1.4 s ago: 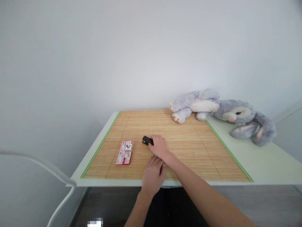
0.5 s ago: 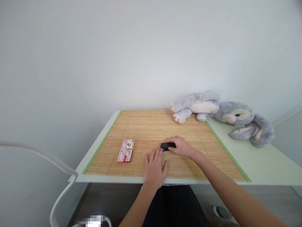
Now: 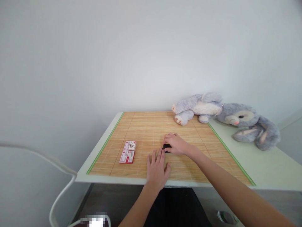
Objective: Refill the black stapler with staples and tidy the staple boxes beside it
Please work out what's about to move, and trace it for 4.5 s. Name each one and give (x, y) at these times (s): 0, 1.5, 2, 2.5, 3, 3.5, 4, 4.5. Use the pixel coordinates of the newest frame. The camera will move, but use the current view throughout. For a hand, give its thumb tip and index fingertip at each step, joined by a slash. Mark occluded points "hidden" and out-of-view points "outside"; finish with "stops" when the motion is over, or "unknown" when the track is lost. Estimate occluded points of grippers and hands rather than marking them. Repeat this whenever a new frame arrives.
black stapler: (168, 148) (177, 148) stops
red and white staple box with grey picture: (130, 156) (130, 156) (130, 156) (130, 156) (130, 156) (144, 159) (171, 161) (173, 162)
left hand: (167, 164)/(166, 151) (166, 163)/(165, 150) (165, 164)/(165, 150) (166, 164)/(165, 150) (156, 162)/(156, 153) (144, 166)/(146, 156) (169, 166)/(172, 155) (172, 168)/(172, 154)
right hand: (166, 150)/(165, 147) (201, 150)/(197, 145) (199, 154)/(198, 148) (199, 155)/(198, 149) (199, 154)/(197, 151) (201, 155)/(201, 150) (191, 164)/(189, 163) (181, 167)/(182, 162)

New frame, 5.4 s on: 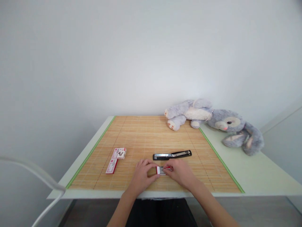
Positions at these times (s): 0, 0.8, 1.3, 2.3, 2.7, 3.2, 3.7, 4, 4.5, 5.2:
black stapler: (170, 156) (170, 156) (170, 156) (170, 156) (171, 162) (172, 164) (171, 164) (170, 164) (173, 163) (173, 163)
left hand: (159, 176)/(159, 167) (160, 176)/(160, 168) (160, 176)/(160, 168) (156, 163)/(155, 153) (159, 168)/(158, 161) stops
right hand: (166, 170)/(165, 170) (172, 170)/(172, 171) (177, 176)/(175, 170) (161, 173)/(161, 172) (164, 162)/(164, 162) (163, 164)/(163, 164) (169, 164)/(169, 164) (168, 167)/(167, 167) (182, 159)/(182, 149) (192, 162)/(190, 158)

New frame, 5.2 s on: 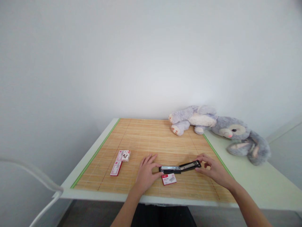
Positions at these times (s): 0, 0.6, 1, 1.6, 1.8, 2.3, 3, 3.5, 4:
black stapler: (176, 168) (172, 168) (169, 166) (169, 167) (172, 166) (176, 163) (173, 167) stops
red and white staple box with grey picture: (168, 179) (168, 179) (168, 179) (168, 179) (168, 179) (169, 178) (165, 172) stops
left hand: (163, 174)/(162, 167) (163, 174)/(162, 168) (163, 174)/(162, 168) (163, 174)/(162, 167) (160, 169)/(160, 160) (169, 187)/(170, 170) (166, 182)/(165, 167) (168, 182)/(166, 166) (153, 169)/(150, 157)
right hand: (196, 168)/(195, 164) (177, 164)/(176, 158) (167, 169)/(166, 163) (170, 172)/(167, 164) (177, 170)/(176, 167) (180, 169)/(178, 162) (177, 183)/(175, 161) (174, 182)/(174, 171) (174, 182)/(175, 170)

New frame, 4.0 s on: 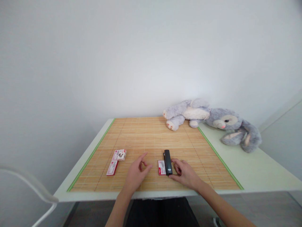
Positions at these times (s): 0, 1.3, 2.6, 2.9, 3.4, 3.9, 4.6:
red and white staple box with text label: (112, 167) (160, 167) (163, 166) (163, 166) (163, 166) hidden hidden
red and white staple box with text label: (116, 155) (116, 155) (116, 156) (113, 156) (158, 166) (162, 166) (161, 167)
left hand: (149, 165)/(146, 154) (159, 163)/(157, 160) (120, 159)/(114, 152) (117, 157)/(110, 153) (162, 170)/(156, 159) (162, 166)/(159, 161) (121, 157)/(121, 159)

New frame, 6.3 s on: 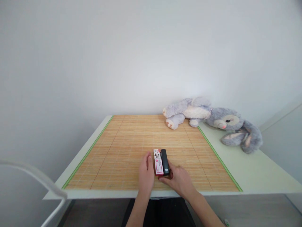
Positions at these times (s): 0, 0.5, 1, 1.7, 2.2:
black stapler: (165, 162) (165, 161) (190, 158) (198, 158) (199, 157)
red and white staple box with text label: (159, 166) (160, 165) (187, 161) (193, 161) (194, 161)
white staple box with dark stapler picture: (157, 154) (158, 154) (181, 151) (188, 150) (188, 150)
left hand: (151, 157)/(152, 152) (159, 161)/(156, 153) (185, 158)/(178, 148) (190, 170)/(185, 150) (192, 170)/(188, 150)
right hand: (162, 178)/(165, 165) (164, 175)/(163, 164) (191, 171)/(191, 169) (197, 171)/(196, 164) (197, 170)/(197, 163)

